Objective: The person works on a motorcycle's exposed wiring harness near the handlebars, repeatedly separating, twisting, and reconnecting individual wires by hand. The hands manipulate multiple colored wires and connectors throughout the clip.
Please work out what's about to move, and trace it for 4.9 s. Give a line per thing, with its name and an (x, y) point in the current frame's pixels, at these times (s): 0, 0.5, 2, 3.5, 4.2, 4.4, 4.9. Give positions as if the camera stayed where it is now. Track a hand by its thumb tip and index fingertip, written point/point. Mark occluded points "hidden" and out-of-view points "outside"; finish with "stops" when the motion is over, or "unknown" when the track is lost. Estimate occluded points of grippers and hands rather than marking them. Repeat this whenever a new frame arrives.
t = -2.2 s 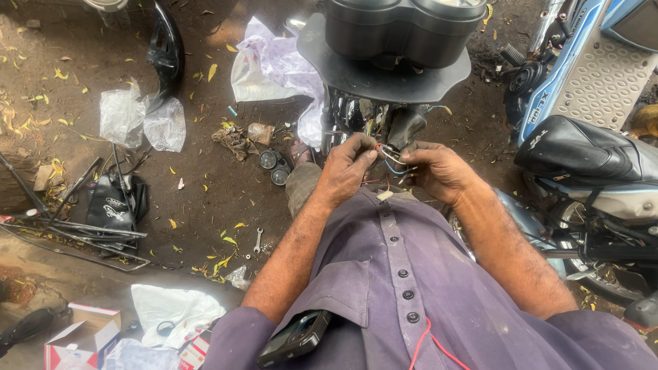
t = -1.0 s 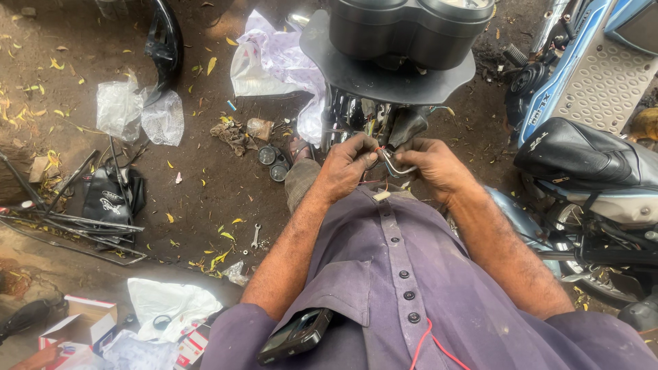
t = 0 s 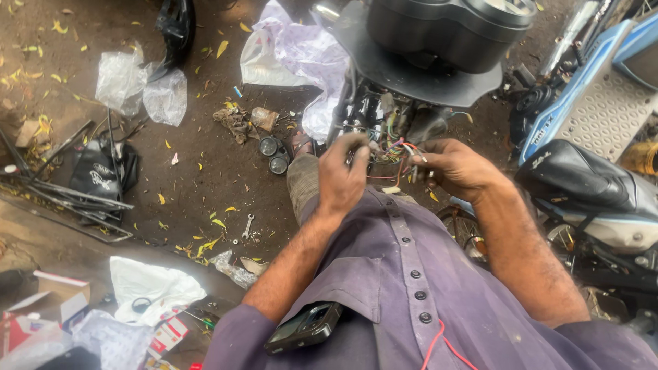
left hand: (363, 149)/(366, 141) (381, 170)/(366, 142) (394, 187)/(394, 177) (391, 184)/(390, 187) (385, 185)/(387, 187) (387, 184)/(390, 185) (388, 181)/(388, 183)
right hand: (412, 157)/(405, 159) (431, 147)/(425, 150) (415, 149)/(407, 140) (407, 157)/(401, 143) (403, 158)/(398, 143) stops

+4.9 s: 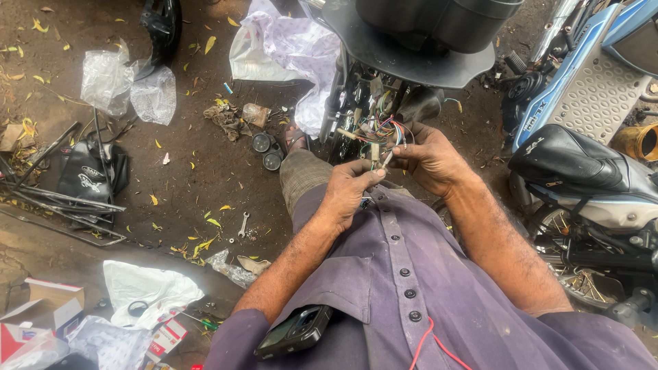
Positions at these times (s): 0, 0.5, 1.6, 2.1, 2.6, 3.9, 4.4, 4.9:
right hand: (394, 148)/(391, 131) (392, 151)/(392, 132) (392, 150)/(396, 132) (393, 148)/(390, 137) (394, 146)/(388, 143) stops

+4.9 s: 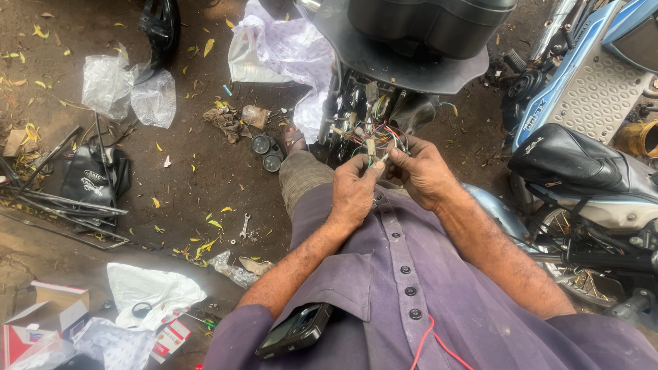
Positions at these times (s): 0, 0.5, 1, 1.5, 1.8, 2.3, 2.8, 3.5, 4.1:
bundle of colored wires with connectors: (380, 139) (381, 139) (377, 139) (376, 145) (379, 146) (364, 148) (378, 139) (390, 141) (390, 144)
left hand: (380, 163)/(384, 167) (387, 165)/(388, 168) (366, 178)/(372, 168) (362, 179)/(362, 178) (377, 189)/(377, 186) (377, 185)/(378, 184) (364, 173)/(370, 156) (376, 146)/(379, 137) (377, 143)/(374, 140)
right hand: (393, 149)/(387, 147) (392, 153)/(387, 149) (416, 135)/(409, 135) (418, 146)/(410, 146) (424, 145)/(413, 151) (368, 144)/(363, 131) (393, 122)/(389, 116) (402, 126)/(397, 133) (400, 126)/(391, 132)

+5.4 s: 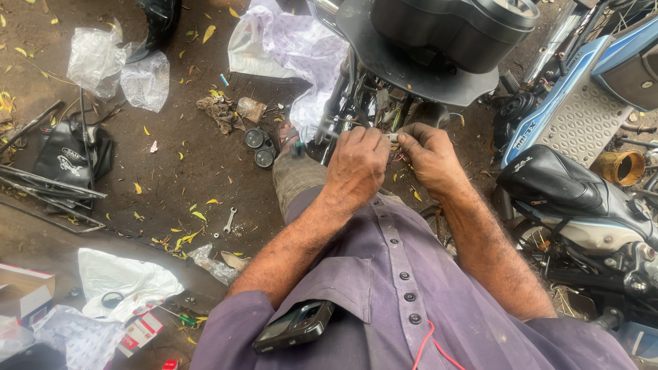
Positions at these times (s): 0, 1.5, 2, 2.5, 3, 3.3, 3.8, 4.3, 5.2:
bundle of colored wires with connectors: (395, 147) (383, 156) (390, 155) (390, 150) stops
left hand: (381, 147)/(381, 147) (358, 146)/(357, 141) (356, 173)/(357, 149) (358, 179)/(355, 163) (376, 158)/(360, 154) (365, 159)/(364, 150) (353, 166)/(369, 148) (356, 163)/(369, 153) (360, 158)/(366, 151)
right hand: (399, 136)/(392, 140) (403, 187)/(395, 171) (433, 145)/(430, 142) (433, 155)/(428, 148) (433, 156)/(427, 149) (431, 158)/(427, 150) (436, 154)/(432, 146) (439, 154)/(434, 147) (438, 154)/(441, 146)

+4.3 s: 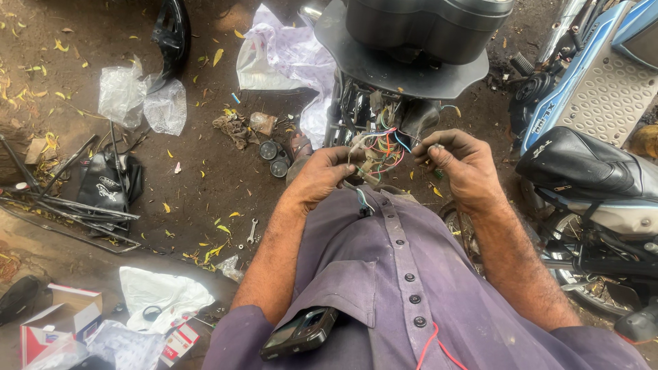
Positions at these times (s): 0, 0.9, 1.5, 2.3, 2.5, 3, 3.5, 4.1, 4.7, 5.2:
bundle of colored wires with connectors: (385, 149) (383, 148) (381, 148) (381, 151) (379, 147) (375, 131) (379, 131) (382, 134) (377, 143) (409, 152)
left hand: (353, 167)/(365, 156) (355, 163)/(362, 155) (352, 169)/(362, 153) (350, 161)/(360, 154) (348, 154)/(356, 149) (348, 123)/(360, 119) (353, 120)/(361, 118) (340, 128)/(348, 125) (332, 145)/(322, 128) (399, 153)/(403, 147)
right hand: (432, 149)/(426, 143) (430, 150)/(434, 142) (424, 160)/(423, 147) (419, 164)/(413, 155) (405, 167)/(402, 160) (387, 154)/(388, 147) (395, 156)/(403, 158) (421, 157)/(415, 156) (444, 140)/(439, 139) (438, 177)/(427, 170)

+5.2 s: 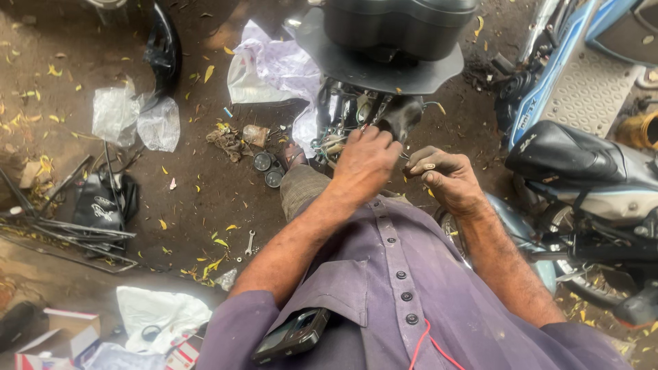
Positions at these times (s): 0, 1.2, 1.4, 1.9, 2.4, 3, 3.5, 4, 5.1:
bundle of colored wires with connectors: (399, 154) (394, 156) (394, 156) (392, 154) (392, 153) (389, 155) (388, 154) (397, 158) (372, 158)
left hand: (390, 156)/(393, 150) (390, 157)/(392, 151) (388, 161)/(391, 155) (387, 159)/(385, 154) (388, 153)/(388, 150) (382, 155)/(385, 155) (381, 152)/(383, 153) (388, 155)/(389, 158) (339, 153)/(338, 141)
right hand: (428, 177)/(417, 171) (407, 166)/(405, 171) (405, 169)/(406, 175) (399, 166)/(397, 155) (403, 160)/(401, 153) (396, 156)/(395, 152) (394, 156)/(393, 153) (424, 167)/(418, 145) (429, 156)/(428, 152)

